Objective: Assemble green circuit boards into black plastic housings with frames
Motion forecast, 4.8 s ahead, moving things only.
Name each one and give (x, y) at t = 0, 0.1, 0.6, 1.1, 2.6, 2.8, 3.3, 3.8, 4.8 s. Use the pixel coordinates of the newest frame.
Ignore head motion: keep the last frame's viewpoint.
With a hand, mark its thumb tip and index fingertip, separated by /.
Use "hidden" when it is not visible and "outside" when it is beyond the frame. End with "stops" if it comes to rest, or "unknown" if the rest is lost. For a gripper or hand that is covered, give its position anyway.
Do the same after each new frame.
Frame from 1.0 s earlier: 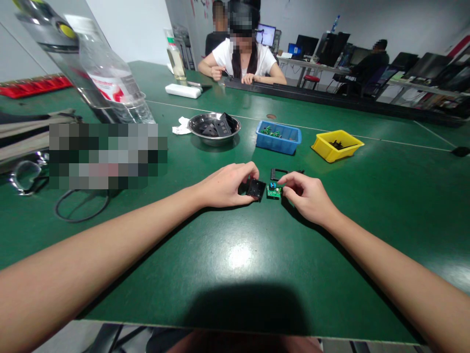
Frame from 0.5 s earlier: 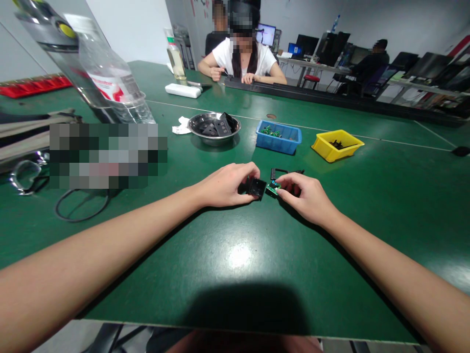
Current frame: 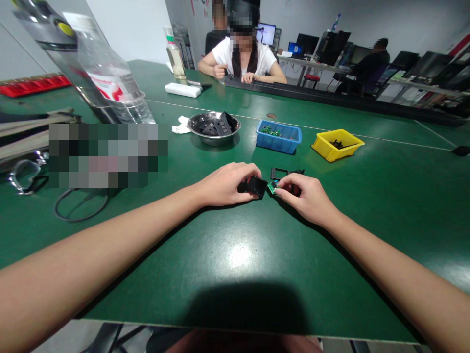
left hand: (259, 197)/(259, 183) (258, 195)/(257, 183) (255, 193)/(255, 182) (250, 189)/(258, 180) (258, 195)/(257, 183) (256, 194)/(257, 182) (251, 194)/(255, 181) (259, 201)/(262, 189) (254, 192)/(261, 180)
right hand: (276, 191)/(278, 193) (276, 191)/(278, 193) (278, 188)/(280, 192) (279, 189)/(279, 191) (283, 194)/(281, 194) (283, 193)/(282, 194) (283, 193)/(283, 193) (280, 197)/(280, 203) (285, 191)/(282, 195)

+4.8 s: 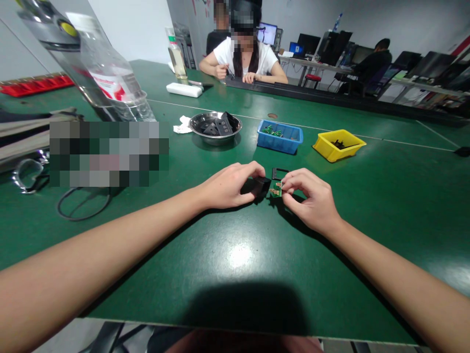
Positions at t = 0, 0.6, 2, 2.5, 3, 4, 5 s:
green circuit board: (276, 191) (274, 195) hidden hidden hidden hidden (266, 189)
left hand: (255, 192)/(262, 180) (268, 210)/(266, 192) (265, 202)/(267, 187) (265, 204)/(264, 188) (266, 205)/(265, 190) (265, 200)/(267, 187) (267, 202)/(265, 183)
right hand: (286, 192)/(283, 195) (281, 198)/(277, 202) (276, 200)/(272, 203) (277, 195)/(276, 184) (279, 198)/(278, 181) (276, 201)/(275, 185) (274, 207)/(267, 195)

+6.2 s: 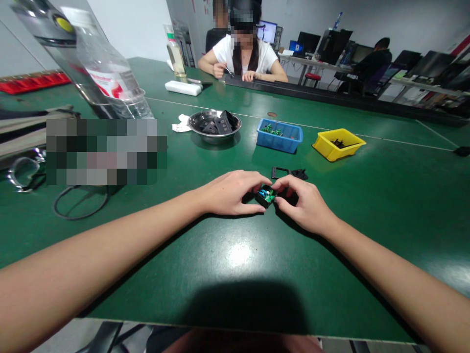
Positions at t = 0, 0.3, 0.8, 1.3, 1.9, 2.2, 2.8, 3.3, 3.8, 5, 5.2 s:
black rectangular frame: (280, 173) (280, 173) (274, 177) (276, 181) (280, 178) (270, 190) (266, 196) stops
left hand: (266, 212)/(271, 189) (264, 206)/(264, 190) (263, 201)/(264, 190) (264, 203)/(264, 190) (261, 209)/(263, 187) (265, 207)/(261, 192) stops
right hand: (278, 199)/(274, 193) (287, 187)/(283, 181) (284, 190)/(276, 182) (279, 193)/(274, 184) (284, 188)/(284, 179) (277, 203)/(280, 194) (275, 207)/(274, 194) (273, 209)/(266, 187) stops

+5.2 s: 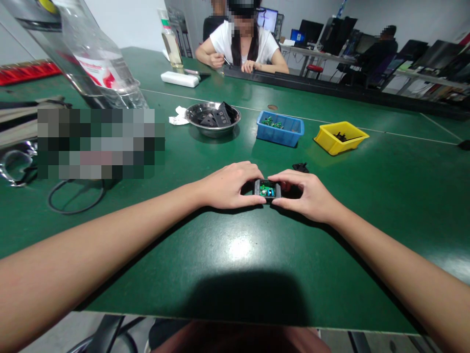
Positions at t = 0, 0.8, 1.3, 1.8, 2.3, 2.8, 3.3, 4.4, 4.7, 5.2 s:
black plastic cover: (300, 168) (300, 168) (300, 168) (300, 168) (300, 168) (300, 168) (300, 168) (300, 168) (299, 174) (288, 175)
right hand: (272, 202)/(266, 183) (272, 202)/(265, 185) (272, 201)/(266, 183) (271, 200)/(267, 185) (271, 201)/(267, 183) (275, 202)/(271, 181) (276, 202)/(272, 182) (301, 170)/(300, 159) (294, 178)/(289, 170) (291, 174)/(286, 169)

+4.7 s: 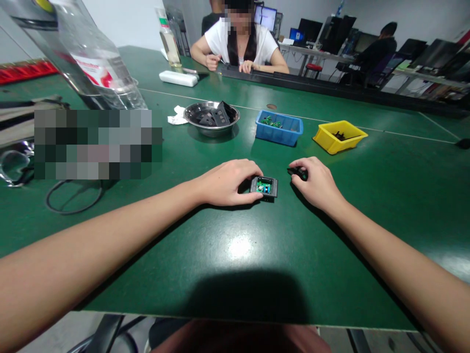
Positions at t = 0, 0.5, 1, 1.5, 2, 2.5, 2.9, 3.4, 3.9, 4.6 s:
black plastic cover: (297, 173) (286, 174) (281, 174) (284, 166) (267, 185) (266, 185) (265, 185) (266, 186) (271, 185) (268, 175)
left hand: (262, 196)/(262, 183) (261, 195)/(262, 183) (262, 197)/(262, 183) (261, 199)/(262, 184) (261, 199)/(261, 184) (261, 199)/(261, 184) (261, 199)/(261, 184) (262, 199)/(262, 184) (267, 199)/(271, 176) (269, 188)/(258, 189)
right hand: (293, 177)/(287, 169) (289, 172)/(285, 168) (281, 178)/(277, 172) (284, 178)/(283, 171) (272, 197)/(266, 188) (271, 196)/(263, 187) (271, 195)/(262, 188) (272, 192)/(263, 186) (271, 189)/(267, 177) (273, 190)/(267, 180)

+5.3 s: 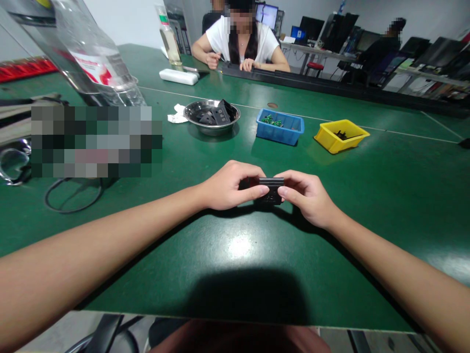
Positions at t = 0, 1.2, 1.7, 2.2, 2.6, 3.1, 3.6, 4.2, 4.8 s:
black plastic housing: (271, 194) (272, 192) (272, 193) (272, 192) (273, 195) (267, 197) (229, 160) (222, 156) (222, 156)
black rectangular frame: (271, 183) (272, 184) (272, 187) (272, 185) (273, 186) (268, 190) (228, 156) (221, 152) (221, 152)
black plastic cover: (272, 180) (273, 183) (273, 186) (272, 185) (274, 186) (269, 190) (229, 153) (221, 150) (221, 150)
metal bowl of black parts: (212, 116) (212, 116) (212, 116) (212, 116) (212, 116) (212, 116) (212, 116) (210, 114) (223, 109)
left hand: (271, 191)/(261, 192) (271, 196)/(259, 202) (271, 199)/(261, 203) (272, 204)/(262, 205) (272, 198)/(260, 202) (271, 191)/(257, 199) (226, 146)/(216, 163) (202, 136)/(203, 129) (210, 128)/(207, 124)
right hand: (274, 191)/(272, 187) (273, 198)/(272, 180) (272, 202)/(273, 181) (268, 203)/(264, 189) (272, 197)/(267, 190) (271, 190)/(265, 191) (277, 178)/(271, 173) (297, 187)/(298, 197) (296, 176)/(292, 169)

